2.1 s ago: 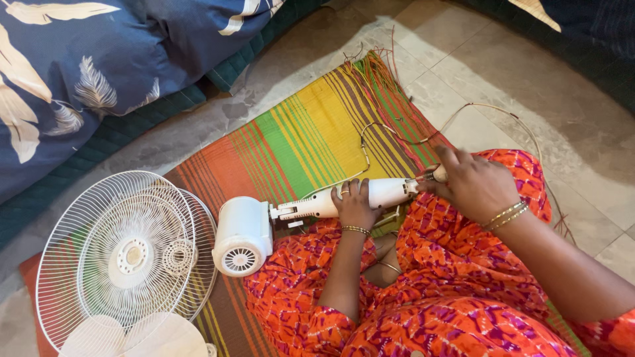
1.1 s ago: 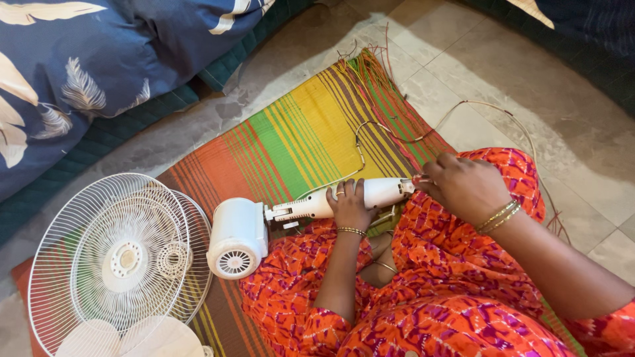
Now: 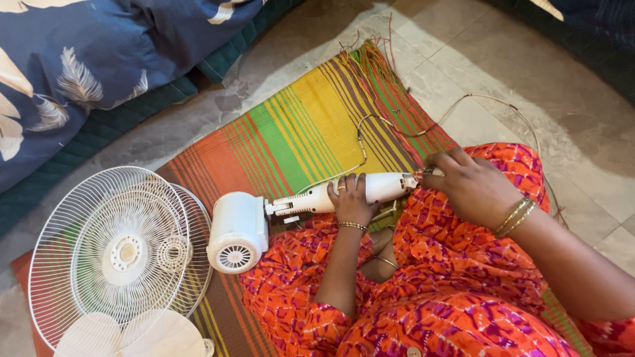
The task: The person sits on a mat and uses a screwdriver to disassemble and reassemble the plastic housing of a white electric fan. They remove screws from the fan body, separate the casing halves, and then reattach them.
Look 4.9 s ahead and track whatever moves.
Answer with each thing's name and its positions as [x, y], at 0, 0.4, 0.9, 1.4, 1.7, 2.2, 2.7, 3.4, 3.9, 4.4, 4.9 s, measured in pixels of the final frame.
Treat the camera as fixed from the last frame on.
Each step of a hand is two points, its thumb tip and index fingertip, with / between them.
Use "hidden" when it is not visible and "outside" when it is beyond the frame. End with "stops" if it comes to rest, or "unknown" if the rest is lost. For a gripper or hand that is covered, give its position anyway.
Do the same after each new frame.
red-handled screwdriver: [425, 173] [420, 173] [419, 172] [424, 172] [427, 181] [442, 157] [431, 154] [449, 155] [447, 154] [444, 156] [442, 156]
left hand: [380, 206]/[361, 175] [380, 206]/[361, 175] [379, 206]/[361, 175] [380, 206]/[361, 175] [379, 207]/[361, 176] [381, 206]/[362, 176] [342, 179]/[337, 170] [379, 210]/[359, 179] stops
right hand: [437, 189]/[416, 176] [432, 188]/[418, 174] [427, 192]/[411, 175] [439, 187]/[424, 179] [428, 192]/[443, 164] [460, 160]/[464, 146] [463, 141]/[462, 135] [456, 147]/[471, 142] [455, 150]/[471, 143] [449, 150]/[462, 144] [443, 151]/[457, 148]

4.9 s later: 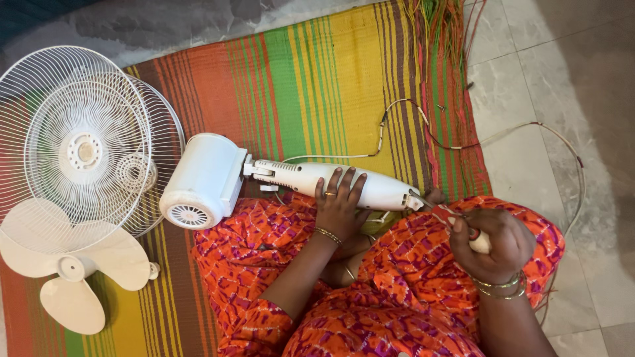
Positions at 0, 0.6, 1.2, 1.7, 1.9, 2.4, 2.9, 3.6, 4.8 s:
white fan body with motor: [300, 178] [302, 184] [310, 189] [304, 193] [305, 200] [308, 205] [305, 204] [303, 192] [296, 189]
red-handled screwdriver: [450, 218] [451, 214] [445, 223] [437, 222] [440, 218] [443, 198] [445, 249] [429, 254] [436, 235]
left hand: [370, 210]/[363, 175] [373, 217]/[369, 181] [374, 220]/[372, 188] [372, 223]/[370, 196] [355, 221]/[354, 200] [343, 232]/[338, 211] [341, 231]/[336, 211] [409, 228]/[411, 191] [404, 222]/[404, 197]
right hand: [456, 213]/[471, 220] [463, 201]/[476, 215] [444, 228]/[467, 213] [434, 238]/[437, 212] [439, 237]/[447, 207] [444, 217]/[444, 203] [427, 252]/[448, 227] [420, 254]/[418, 250] [463, 257]/[461, 258]

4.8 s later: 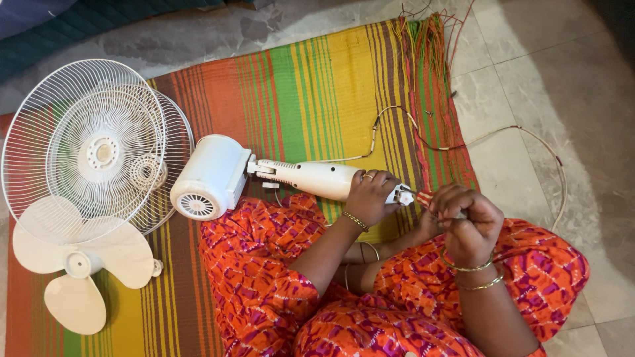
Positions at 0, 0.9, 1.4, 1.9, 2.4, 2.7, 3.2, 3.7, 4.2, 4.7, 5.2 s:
red-handled screwdriver: [427, 199] [417, 208] [425, 219] [416, 203] [421, 196] [415, 201] [420, 197] [425, 193] [428, 193] [430, 204] [441, 204]
left hand: [398, 208]/[398, 182] [408, 205]/[412, 195] [408, 201]/[409, 193] [407, 197]/[400, 192] [407, 209]/[406, 184] [397, 192]/[402, 166] [392, 173]/[393, 157] [391, 168]/[392, 156] [391, 167]/[391, 157] [391, 168]/[391, 158] [397, 176]/[396, 164]
right hand: [452, 220]/[450, 218] [412, 217]/[430, 194] [428, 230]/[419, 211] [413, 217]/[426, 190] [416, 209]/[434, 177] [400, 210]/[419, 183] [416, 207]/[436, 184] [414, 205]/[441, 182] [416, 199]/[450, 179] [443, 221]/[448, 207] [456, 219]/[462, 207]

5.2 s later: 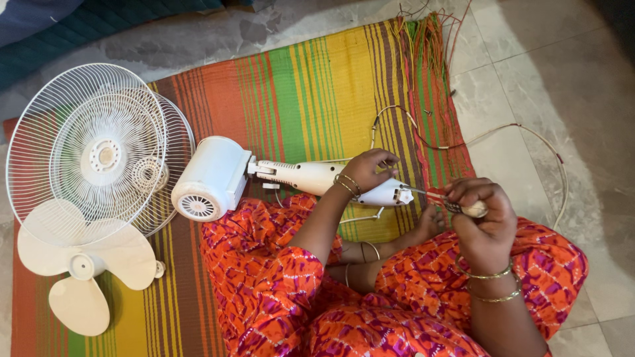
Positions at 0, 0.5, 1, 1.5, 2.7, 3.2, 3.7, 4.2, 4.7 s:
red-handled screwdriver: [443, 200] [431, 197] [418, 198] [413, 196] [426, 186] [421, 192] [425, 190] [422, 186] [420, 184]
left hand: [398, 172]/[397, 160] [389, 214]/[396, 182] [388, 213]/[393, 186] [389, 214]/[393, 190] [386, 213]/[395, 187] [388, 209]/[396, 187] stops
right hand: [460, 215]/[466, 203] [446, 212]/[450, 201] [427, 212]/[427, 206] [417, 194]/[417, 201] [420, 195]/[439, 175] [422, 206]/[424, 180] [428, 198]/[448, 191] [422, 202]/[447, 168] [414, 218]/[406, 189]

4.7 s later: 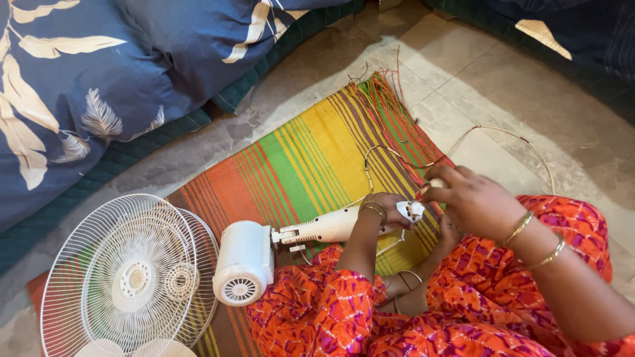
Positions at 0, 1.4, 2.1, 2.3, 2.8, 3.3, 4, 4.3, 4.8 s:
white fan body with motor: [314, 230] [315, 232] [316, 235] [316, 235] [319, 232] [315, 236] [314, 238] [309, 232] [301, 236]
red-handled screwdriver: [427, 188] [421, 190] [450, 192] [451, 192] [445, 196] [456, 171] [462, 205] stops
left hand: [411, 231]/[405, 211] [411, 232]/[406, 212] [412, 235]/[404, 211] [410, 235]/[403, 210] [414, 235]/[404, 209] [409, 241]/[402, 214] [413, 238]/[405, 208] [403, 230]/[391, 191] [390, 227]/[375, 189]
right hand: [435, 219]/[417, 197] [423, 191]/[420, 195] [482, 177]/[472, 196] [487, 174]/[472, 194] [463, 178]/[455, 198] [453, 155]/[451, 165] [404, 200]/[404, 194] [402, 206]/[379, 182] [397, 222]/[381, 186]

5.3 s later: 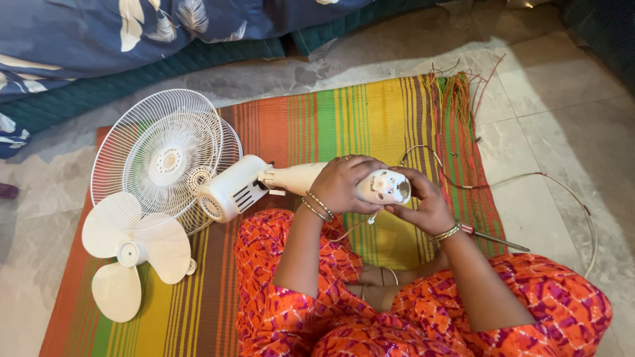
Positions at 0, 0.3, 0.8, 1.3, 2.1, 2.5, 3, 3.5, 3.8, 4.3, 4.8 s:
left hand: [377, 209]/[382, 170] [371, 211]/[375, 171] [378, 213]/[378, 174] [384, 216]/[383, 176] [390, 214]/[380, 175] [386, 216]/[380, 179] [389, 214]/[381, 177] [389, 215]/[377, 177] [382, 213]/[371, 178] [381, 215]/[372, 179] [383, 219]/[369, 183]
right hand: [388, 209]/[394, 172] [384, 209]/[402, 177] [390, 210]/[390, 192] [402, 211]/[397, 191] [397, 216]/[399, 167] [394, 218]/[396, 169] [395, 215]/[399, 170] [394, 216]/[394, 179] [388, 217]/[387, 183] [392, 203]/[387, 184] [391, 212]/[392, 189]

